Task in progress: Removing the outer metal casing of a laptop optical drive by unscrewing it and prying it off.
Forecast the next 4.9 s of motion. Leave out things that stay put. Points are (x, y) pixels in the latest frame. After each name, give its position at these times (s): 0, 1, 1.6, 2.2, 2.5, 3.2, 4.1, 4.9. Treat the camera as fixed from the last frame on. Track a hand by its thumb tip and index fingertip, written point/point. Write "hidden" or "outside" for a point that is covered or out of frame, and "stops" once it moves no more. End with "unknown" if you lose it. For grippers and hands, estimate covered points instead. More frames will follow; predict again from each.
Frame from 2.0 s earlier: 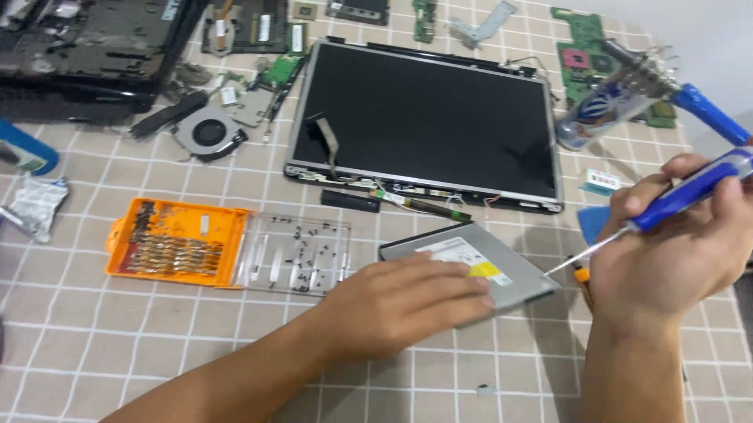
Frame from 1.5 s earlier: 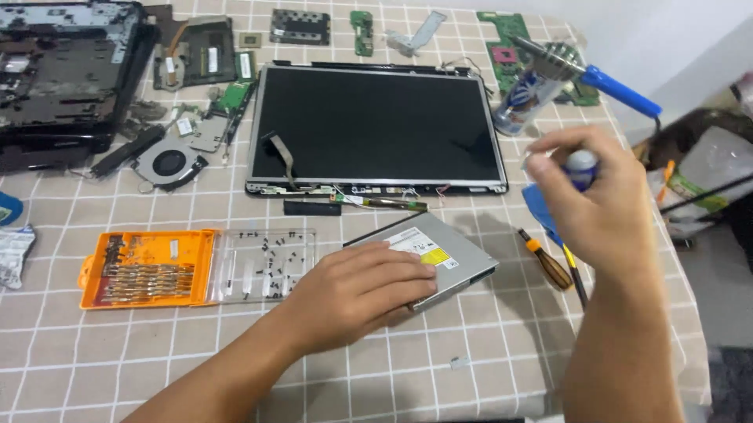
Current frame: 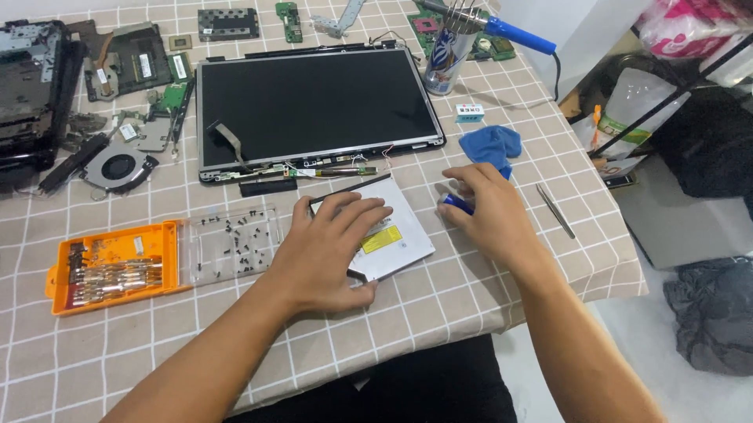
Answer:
blue-handled screwdriver: (459, 204) (480, 213) stops
silver laptop optical drive: (376, 230) (389, 253) (394, 251) (361, 240) (360, 236) (360, 223) (362, 242) (364, 245)
black drive bezel strip: (353, 187) (386, 204) (368, 209) (330, 196) (329, 195) (334, 182) (348, 200) (356, 207)
left hand: (370, 291)/(388, 214) (368, 308)/(378, 199) (373, 293)/(357, 174) (343, 240)/(351, 178) (346, 244)/(347, 179) (360, 235)/(323, 171) (364, 259)/(350, 169) (363, 271)/(352, 169)
right hand: (446, 211)/(442, 178) (374, 308)/(391, 226) (397, 309)/(404, 230) (377, 303)/(370, 230) (358, 289)/(355, 202) (363, 270)/(354, 190) (347, 278)/(349, 174) (347, 280)/(354, 173)

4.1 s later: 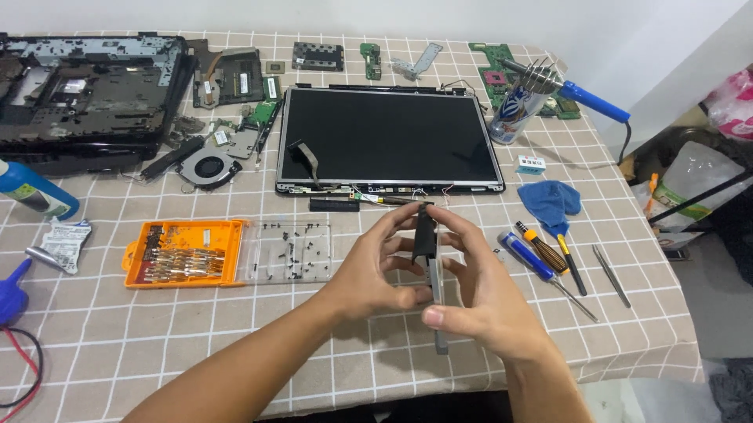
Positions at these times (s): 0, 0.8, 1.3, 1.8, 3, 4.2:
silver laptop optical drive: (432, 276) (435, 280) (397, 241) (395, 229) (433, 277) (476, 273)
black drive bezel strip: (425, 235) (434, 243) (364, 184) hidden (430, 252) (482, 208)
left hand: (430, 293)/(424, 206) (430, 305)/(427, 206) (354, 239)/(379, 178) (344, 212)/(403, 210) (434, 310)/(403, 190) (427, 321)/(408, 196)
right hand: (427, 310)/(427, 211) (430, 312)/(433, 211) (452, 294)/(454, 225) (450, 288)/(455, 242) (431, 346)/(435, 222) (556, 253)/(485, 225)

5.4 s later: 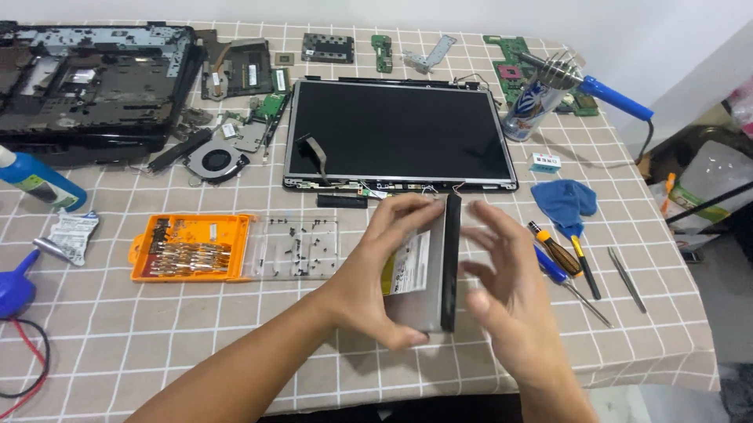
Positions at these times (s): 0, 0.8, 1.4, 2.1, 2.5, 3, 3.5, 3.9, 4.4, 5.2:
silver laptop optical drive: (424, 268) (430, 274) (436, 267) (422, 253) (424, 255) (452, 265) (439, 272) (437, 268) (437, 266) (411, 284)
black drive bezel strip: (451, 263) (458, 272) (473, 270) (458, 288) (460, 287) (465, 256) (450, 216) (450, 214) (451, 213) (417, 227)
left hand: (421, 333)/(443, 210) (424, 328)/(452, 227) (444, 319)/(444, 232) (431, 257)/(428, 263) (432, 257)/(431, 259) (425, 261)/(416, 246) (419, 241)/(394, 210) (419, 241)/(391, 208) (420, 243)/(389, 207) (411, 301)/(443, 210)
right hand: (470, 284)/(478, 208) (450, 278)/(456, 227) (461, 284)/(463, 248) (458, 288)/(450, 269) (464, 284)/(455, 265) (488, 285)/(492, 268) (478, 251)/(507, 231) (477, 250)/(511, 235) (483, 251)/(508, 236) (409, 301)/(421, 249)

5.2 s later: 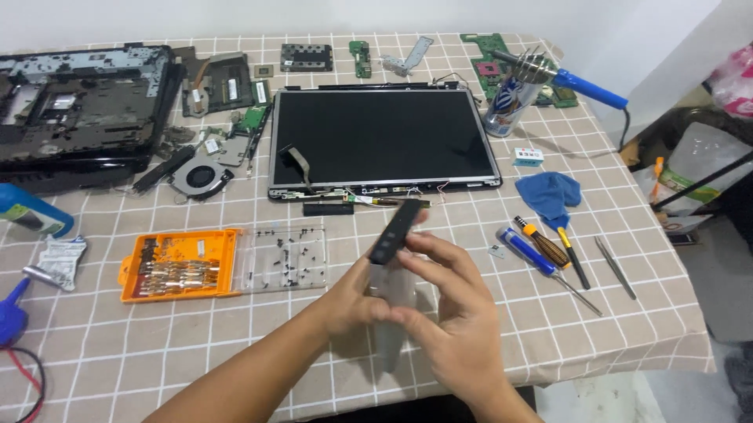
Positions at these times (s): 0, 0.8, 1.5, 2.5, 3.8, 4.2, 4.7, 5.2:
silver laptop optical drive: (392, 288) (357, 259) (353, 263) (355, 253) (406, 231) (396, 237) (391, 240) (419, 271)
black drive bezel strip: (395, 231) (362, 199) (364, 201) (356, 191) (389, 185) (380, 188) (383, 214) (413, 260)
left hand: (389, 306)/(423, 212) (307, 243)/(415, 204) (300, 243)/(409, 205) (307, 225)/(383, 182) (414, 258)/(403, 207) (402, 260)/(385, 191) (411, 289)/(358, 176) (423, 327)/(393, 191)
right hand: (390, 305)/(400, 253) (374, 303)/(402, 239) (392, 292)/(399, 252) (394, 296)/(404, 251) (425, 288)/(434, 259) (409, 290)/(414, 261) (414, 304)/(420, 252) (397, 335)/(423, 252)

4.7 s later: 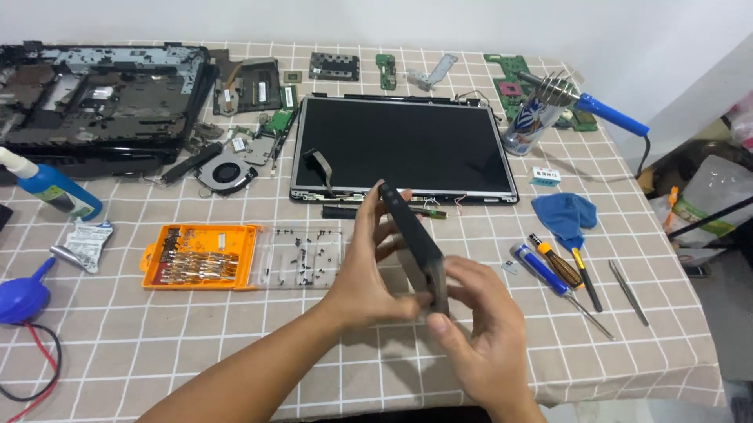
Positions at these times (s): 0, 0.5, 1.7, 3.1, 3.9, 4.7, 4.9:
silver laptop optical drive: (414, 249) (440, 282) (433, 269) (438, 300) (439, 297) (435, 274) (433, 279)
black drive bezel strip: (408, 223) (435, 271) (455, 249) (463, 263) (466, 291) (458, 259) (463, 254)
left hand: (431, 299)/(385, 185) (438, 338)/(418, 202) (432, 314)/(429, 210) (425, 336)/(452, 248) (427, 331)/(451, 246) (429, 313)/(431, 223) (431, 302)/(440, 229)
right hand: (434, 313)/(441, 263) (417, 342)/(447, 263) (466, 283)/(477, 250) (462, 264)/(459, 241) (459, 279)/(468, 239) (485, 314)/(476, 255) (483, 326)/(484, 263)

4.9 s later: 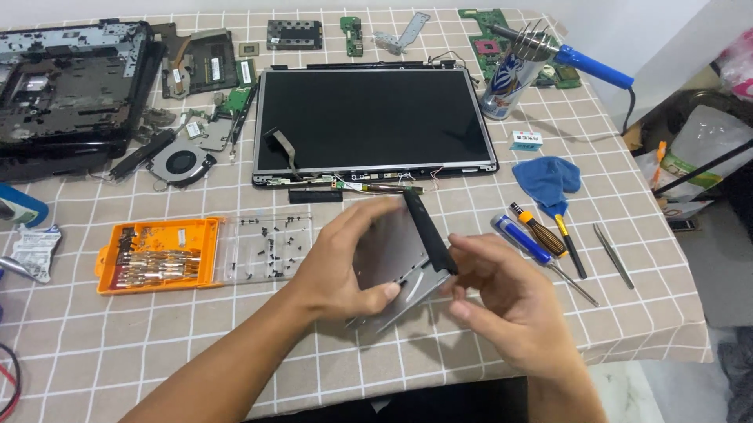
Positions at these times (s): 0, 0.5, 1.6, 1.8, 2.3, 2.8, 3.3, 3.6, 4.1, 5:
silver laptop optical drive: (397, 261) (412, 267) (393, 239) (392, 242) (354, 209) (336, 192) (335, 201) (343, 194) (353, 172) (374, 228)
black drive bezel strip: (429, 231) (481, 251) (447, 247) (447, 252) (463, 243) (423, 279) stops
left hand: (394, 287)/(404, 206) (316, 229)/(417, 257) (384, 244)/(366, 203) (376, 238)/(367, 204) (348, 203)/(335, 179) (320, 184)/(320, 155) (320, 187)/(322, 159) (321, 180)/(309, 158) (320, 185)/(314, 158) (375, 280)/(366, 174)
right hand: (451, 307)/(451, 239) (463, 241)/(464, 228) (428, 284)/(420, 256) (435, 280)/(422, 262) (451, 280)/(455, 230) (458, 267)/(461, 253) (480, 254)/(486, 253) (470, 251)/(470, 252) (397, 219)/(418, 141) (397, 280)/(360, 148)

